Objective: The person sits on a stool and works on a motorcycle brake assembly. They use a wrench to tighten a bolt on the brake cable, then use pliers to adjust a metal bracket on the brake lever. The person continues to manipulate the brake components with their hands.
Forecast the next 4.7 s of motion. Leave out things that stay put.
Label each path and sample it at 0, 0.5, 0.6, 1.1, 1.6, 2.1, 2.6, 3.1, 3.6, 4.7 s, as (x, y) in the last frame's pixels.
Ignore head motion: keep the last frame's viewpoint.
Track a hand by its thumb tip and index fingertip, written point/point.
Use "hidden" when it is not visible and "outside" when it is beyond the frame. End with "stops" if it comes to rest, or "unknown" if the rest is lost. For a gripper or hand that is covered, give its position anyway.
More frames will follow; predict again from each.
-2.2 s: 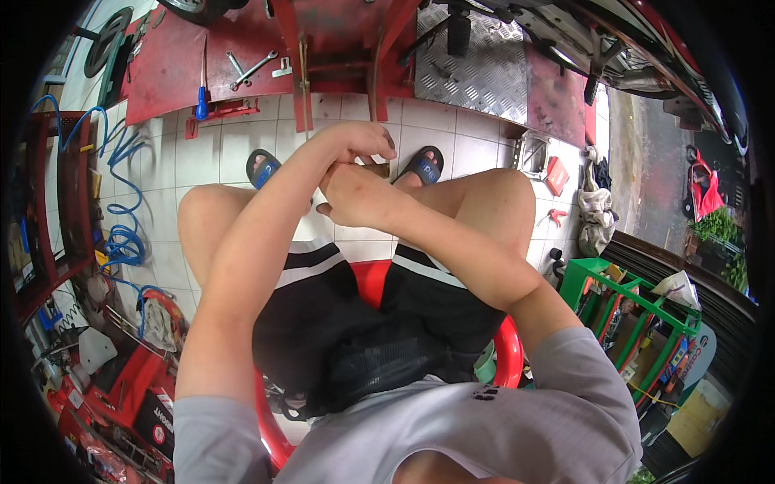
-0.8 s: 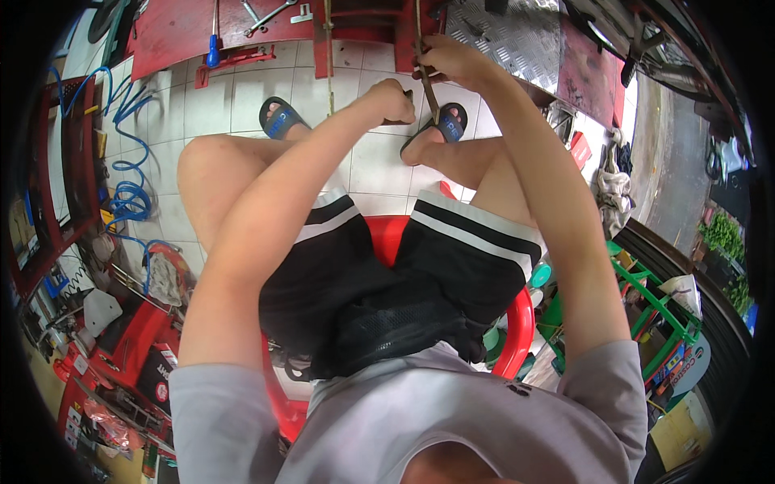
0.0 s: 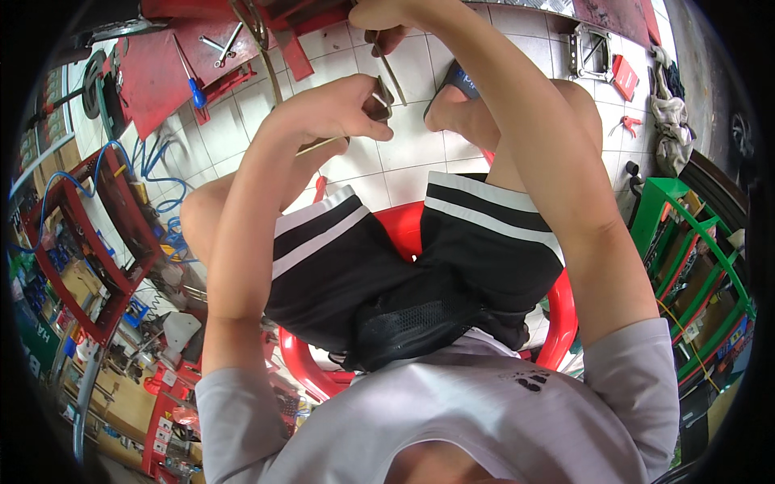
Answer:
curved brass-colored metal arm: (386, 65) (370, 64) (366, 62) (351, 63) (347, 95) (349, 98) (356, 70) (354, 73) (353, 83) (365, 19)
flat metal crossbar bracket: (333, 138) (372, 104) (371, 108) (360, 103) (362, 107) (365, 108) (368, 109) (363, 110) hidden (307, 147)
left hand: (385, 133)/(379, 106) (404, 122)/(384, 106) (404, 121)/(380, 103) (385, 115)/(367, 110) (407, 120)/(385, 110) (409, 105)/(388, 106) (394, 102)/(380, 115) (397, 105)/(372, 123) (389, 112)/(362, 122) (419, 97)/(393, 120)
right hand: (349, 28)/(361, 37) (361, 19)/(362, 31) (359, 18)/(361, 30) (331, 7)/(335, 16) (317, 4)/(322, 12) (310, 7)/(318, 13) (311, 9)/(320, 12) (294, 19)/(313, 17) (293, 27)/(303, 26) outside

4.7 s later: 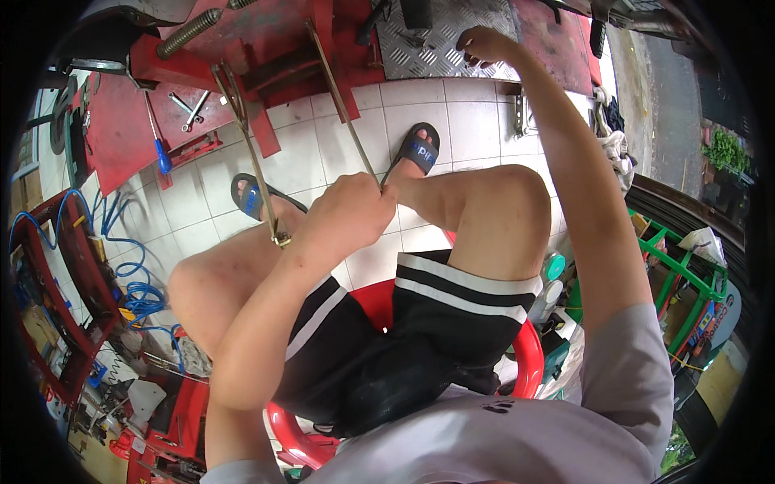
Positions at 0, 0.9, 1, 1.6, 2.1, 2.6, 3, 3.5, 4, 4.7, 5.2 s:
curved brass-colored metal arm: (344, 111) (342, 115) (350, 123) (341, 118) (334, 131) (340, 133) (339, 132) (343, 142) (346, 140) (333, 109) (338, 104)
flat metal crossbar bracket: (288, 241) (290, 246) (288, 243) hidden hidden (356, 208) (355, 210) (354, 216) (355, 213) (302, 211) (315, 208)
left hand: (393, 194)/(366, 212) (386, 197)/(365, 219) (386, 196)/(362, 221) (368, 211)/(359, 215) (375, 197)/(342, 213) (378, 204)/(347, 220) (375, 219)/(347, 224) (372, 221)/(342, 222) (375, 214)/(350, 217) (372, 191)/(350, 186) (377, 189)/(357, 183)
right hand: (464, 48)/(456, 51) (428, 30)/(429, 28) (446, 27)/(448, 26) (432, 39)/(430, 35) (441, 80)/(436, 78) (392, 186)/(385, 189) (387, 187)/(383, 189) (378, 190)/(377, 191) (380, 190)/(376, 176) (400, 162)/(398, 162) (475, 66)/(475, 65)

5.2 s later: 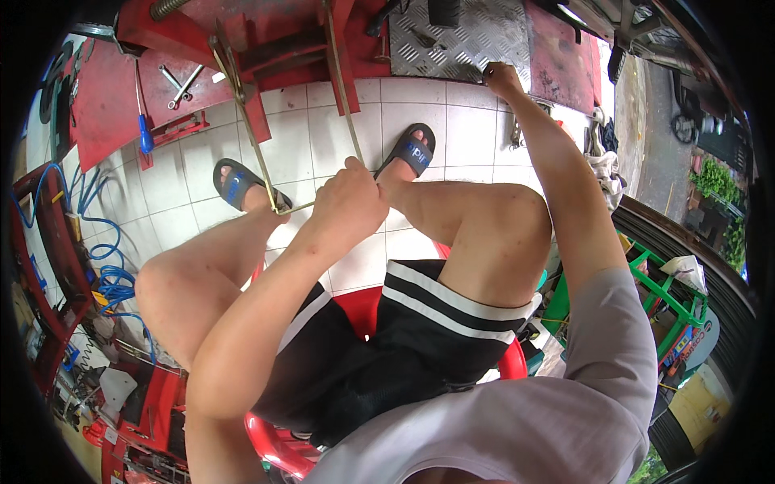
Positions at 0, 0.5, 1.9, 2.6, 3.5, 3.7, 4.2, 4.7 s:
flat metal crossbar bracket: (305, 204) (301, 209) (333, 191) (329, 189) (323, 191) (322, 192) (325, 192) (327, 186)
left hand: (375, 191)/(353, 182) (374, 188)/(350, 185) (360, 172)/(356, 175) (354, 169)/(349, 168) (369, 172)/(350, 178) (369, 170)/(352, 183) (374, 170)/(352, 180) (363, 169)/(339, 169)
right hand: (484, 74)/(483, 73) (476, 71)/(476, 67) (371, 156)/(372, 149) (371, 148)/(367, 139) (355, 159)/(361, 145) stops

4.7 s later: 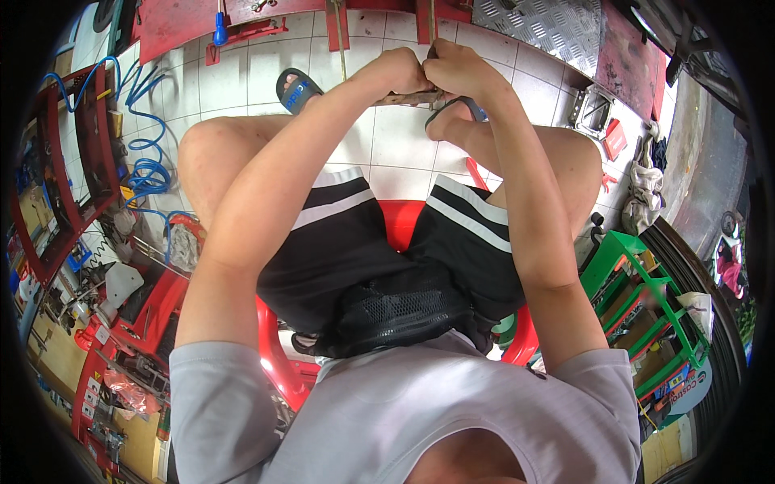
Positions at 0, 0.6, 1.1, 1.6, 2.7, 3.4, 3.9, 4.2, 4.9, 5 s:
left hand: (433, 91)/(410, 87) (428, 87)/(421, 78) (425, 89)/(415, 78) (420, 87)/(416, 76) (423, 90)/(417, 76) (419, 91)/(425, 80) (415, 92)/(423, 80) (418, 96)/(419, 81) (413, 96)/(409, 80) (414, 94)/(403, 84)
right hand: (432, 71)/(435, 68) (428, 63)/(433, 69) (428, 66)/(432, 69) (427, 60)/(429, 62) (415, 47)/(429, 55) (416, 52)/(431, 54) (415, 52)/(429, 57) (417, 52)/(431, 55) (424, 71)/(429, 65) (425, 70)/(429, 65)

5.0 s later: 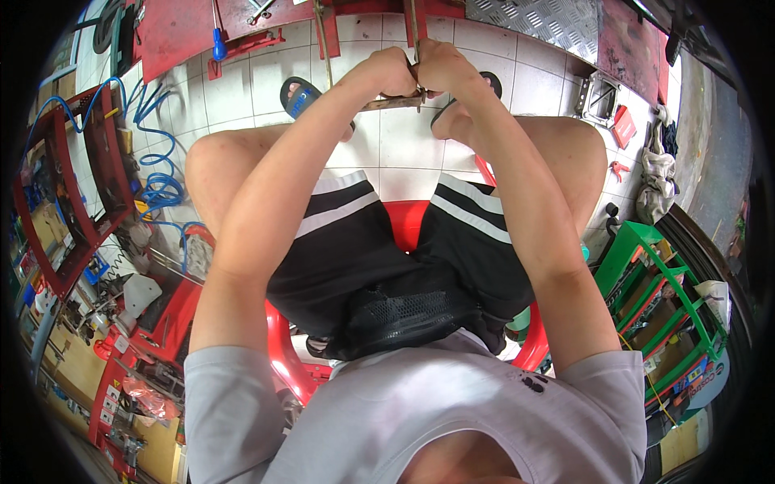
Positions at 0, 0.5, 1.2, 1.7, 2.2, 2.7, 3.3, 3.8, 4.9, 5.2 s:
left hand: (412, 94)/(401, 85) (407, 90)/(395, 86) (404, 90)/(393, 85) (411, 90)/(396, 87) (414, 82)/(406, 75) (410, 93)/(405, 71) (412, 94)/(407, 74) (410, 96)/(405, 75) (417, 105)/(409, 100) (414, 104)/(408, 101)
right hand: (421, 69)/(424, 64) (419, 68)/(422, 71) (420, 69)/(422, 68) (416, 70)/(422, 67) (414, 71)/(423, 69) (421, 71)/(426, 66) (420, 70)/(427, 64) (419, 70)/(427, 63) (422, 76)/(420, 88) (424, 78)/(423, 86)

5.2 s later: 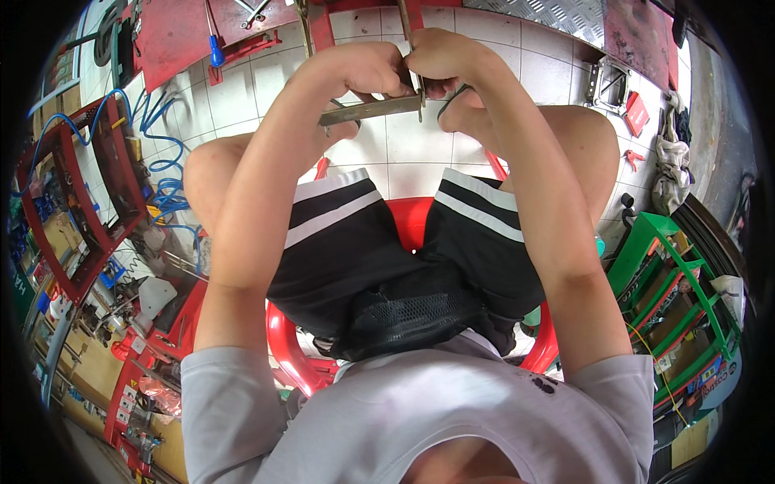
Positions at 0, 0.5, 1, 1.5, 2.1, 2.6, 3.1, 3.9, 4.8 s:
curved brass-colored metal arm: (406, 22) (407, 29) (412, 27) (409, 32) (410, 34) (413, 36) (413, 36) (411, 34) (408, 31)
flat metal crossbar bracket: (371, 109) (373, 118) (396, 121) (407, 120) (400, 121) (392, 127) (399, 122) (417, 116) (383, 122)
left hand: (410, 98)/(406, 95) (411, 103)/(400, 107) (405, 99)/(399, 104) (407, 105)/(394, 103) (400, 97)/(398, 104) (388, 102)/(392, 108) (391, 106)/(396, 113) (402, 108)/(393, 118) (408, 97)/(400, 97)
right hand: (419, 70)/(419, 78) (425, 75)/(428, 77) (430, 79)/(434, 89) (422, 92)/(428, 95) (426, 102)/(430, 99) (431, 100)/(431, 90) (433, 95)/(431, 85) (432, 96)/(431, 88) (401, 51)/(421, 84)

